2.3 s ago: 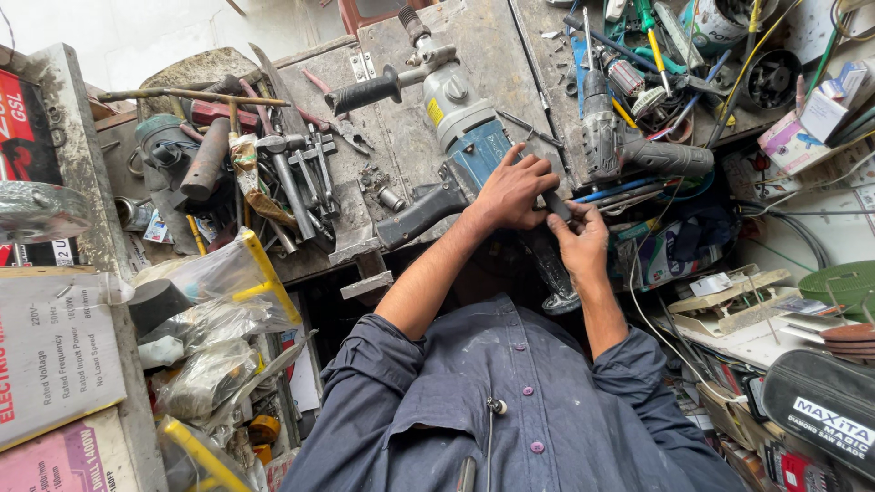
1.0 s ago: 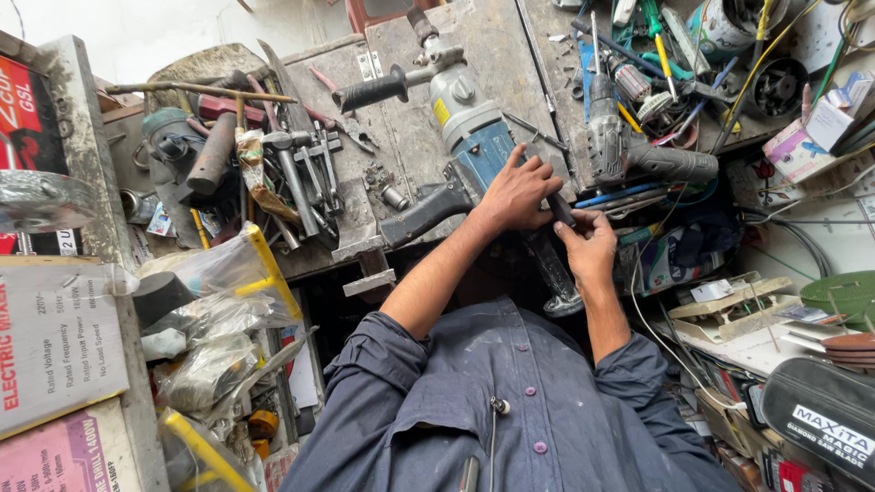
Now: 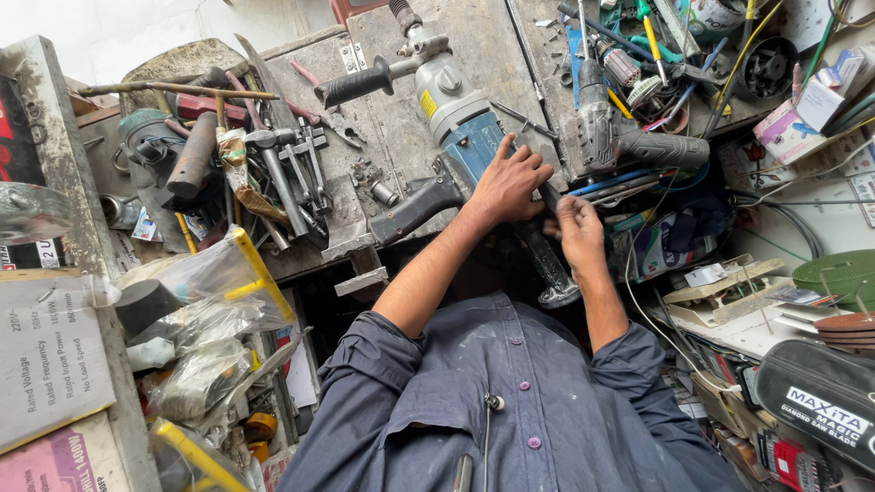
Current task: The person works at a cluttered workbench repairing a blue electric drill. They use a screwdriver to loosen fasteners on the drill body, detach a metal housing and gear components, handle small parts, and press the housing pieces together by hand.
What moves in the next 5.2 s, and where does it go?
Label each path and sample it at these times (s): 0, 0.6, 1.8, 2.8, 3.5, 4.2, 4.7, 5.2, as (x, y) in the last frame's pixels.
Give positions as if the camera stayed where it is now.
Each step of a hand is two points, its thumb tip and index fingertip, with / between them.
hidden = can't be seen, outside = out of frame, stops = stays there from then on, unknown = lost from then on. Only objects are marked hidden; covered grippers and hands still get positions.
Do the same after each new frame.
black-handled screwdriver: (550, 195) (551, 196) (551, 194) (549, 191) (565, 224) (532, 243) (421, 218) (514, 232)
long dark screw: hidden hidden hidden hidden hidden (500, 108) (378, 129) (378, 129)
left hand: (537, 203)/(539, 178) (539, 205)/(543, 175) (540, 204)/(542, 173) (536, 201)/(543, 173) (556, 219)/(565, 210) (548, 243)/(540, 227) (438, 208)/(423, 193) (511, 220)/(515, 202)
right hand: (563, 207)/(560, 205) (551, 211)/(565, 200) (552, 211)/(565, 198) (554, 203)/(557, 194) (513, 129)/(516, 127) (513, 120)/(517, 125) (419, 123)/(427, 115) (524, 212)/(511, 224)

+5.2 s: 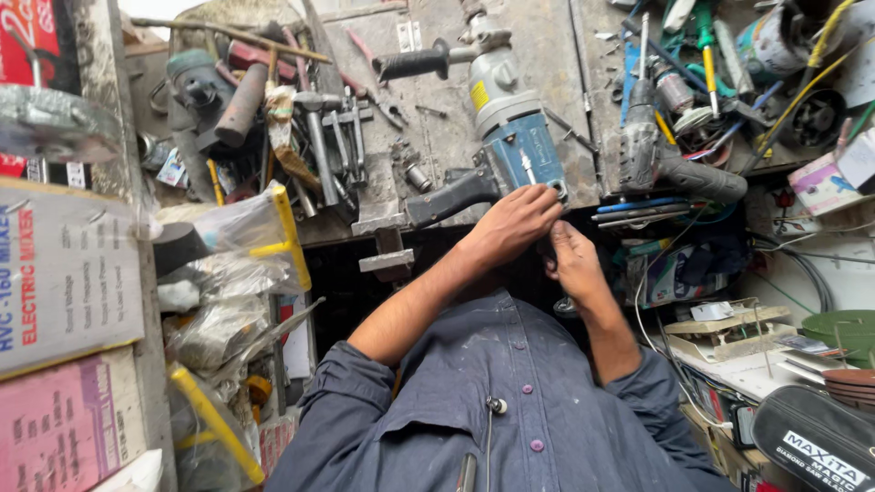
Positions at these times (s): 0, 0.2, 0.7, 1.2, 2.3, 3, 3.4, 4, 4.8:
black-handled screwdriver: (544, 239) (537, 213) (535, 204) (538, 219) (540, 230) (544, 232) stops
left hand: (545, 227)/(552, 210) (521, 207)/(535, 179) (518, 203)/(530, 177) (522, 216)/(548, 188) (533, 232)/(549, 218) (539, 231)/(545, 224) (539, 232)/(545, 225) (541, 218)/(547, 209) (538, 226)/(559, 209)
right hand: (557, 221)/(540, 231) (544, 223)/(535, 220) (541, 216)/(532, 213) (527, 221)/(544, 205) (544, 235)/(551, 229) (541, 237)/(557, 236) (534, 240)/(550, 238) (541, 236)/(558, 228) (539, 237)/(545, 225)

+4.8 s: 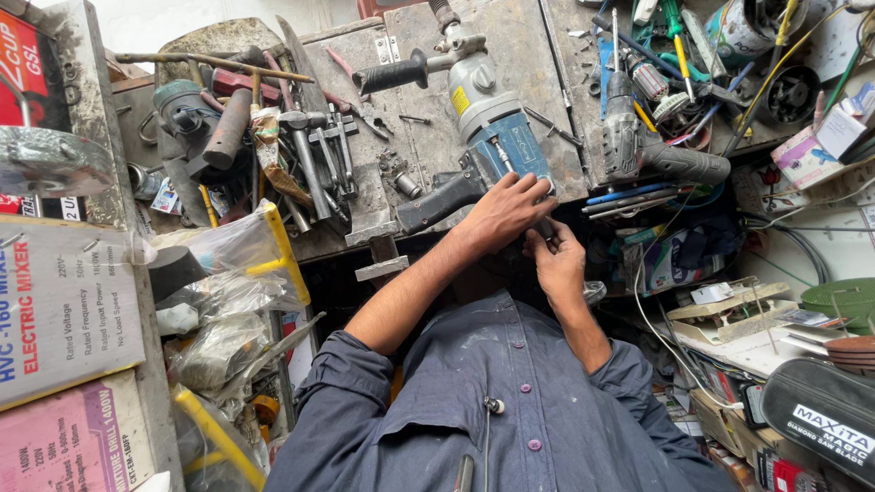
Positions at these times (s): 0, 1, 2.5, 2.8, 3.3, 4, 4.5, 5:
left hand: (529, 220)/(547, 202) (527, 232)/(530, 219) (528, 231)/(536, 220) (538, 221)/(543, 209) (533, 223)/(543, 206) (524, 229)/(529, 220) stops
right hand: (532, 231)/(536, 219) (525, 233)/(536, 227) (532, 230)/(540, 231) (542, 231)/(531, 237) (538, 229)/(532, 231) (521, 233)/(538, 228) (529, 237)/(546, 221) (527, 239)/(545, 223)

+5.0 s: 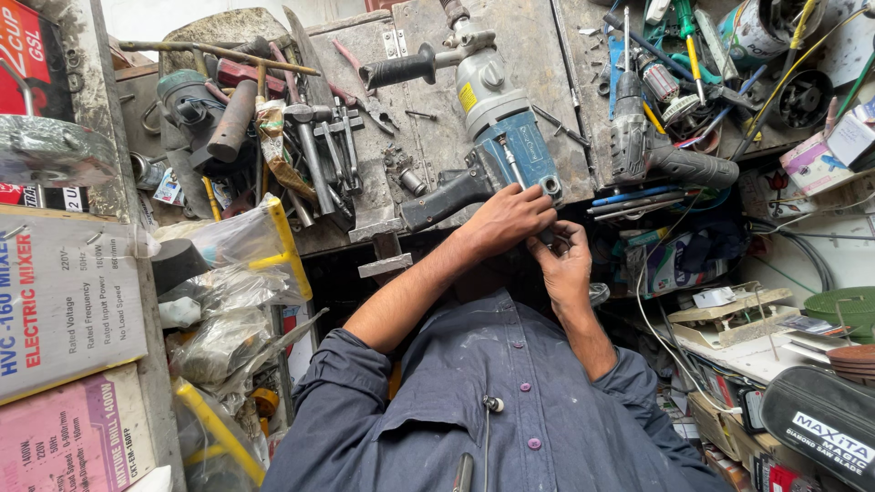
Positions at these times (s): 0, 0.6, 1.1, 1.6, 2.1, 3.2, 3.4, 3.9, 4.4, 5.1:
right hand: (531, 240)/(550, 224) (549, 237)/(539, 235) (553, 234)/(543, 230) (544, 232)/(543, 225) (545, 231)/(539, 225) (539, 228)/(537, 224) (532, 233)/(543, 220) (539, 233)/(548, 225) (546, 234)/(551, 227) (566, 179)/(567, 171)

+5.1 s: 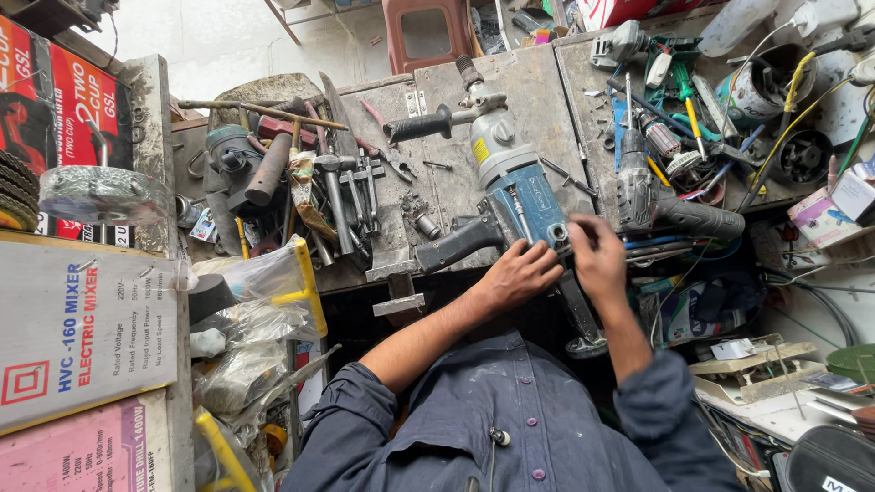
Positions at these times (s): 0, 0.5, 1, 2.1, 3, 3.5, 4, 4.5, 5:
blue and grey electric drill: (514, 183) (514, 183) (514, 183) (514, 183) (543, 167) (519, 179) (501, 176) (515, 170) (523, 158)
black-handled screwdriver: (540, 271) (540, 276) (475, 247) (414, 180) (473, 146) (481, 98) (487, 52) (498, 107) (520, 177)
left hand: (546, 276)/(549, 269) (547, 296)/(557, 285) (479, 252)/(488, 239) (431, 171)/(405, 164) (499, 140)/(484, 120) (521, 90)/(491, 52) (513, 49)/(492, 27) (507, 114)/(491, 88) (555, 203)/(570, 192)
right hand: (573, 228)/(573, 221) (510, 202)/(517, 196) (516, 217)/(524, 212) (454, 218)/(445, 199) (548, 178)/(557, 163) (520, 190)/(527, 174) (557, 161)/(564, 146) (641, 124)/(636, 127) (624, 148)/(636, 174)

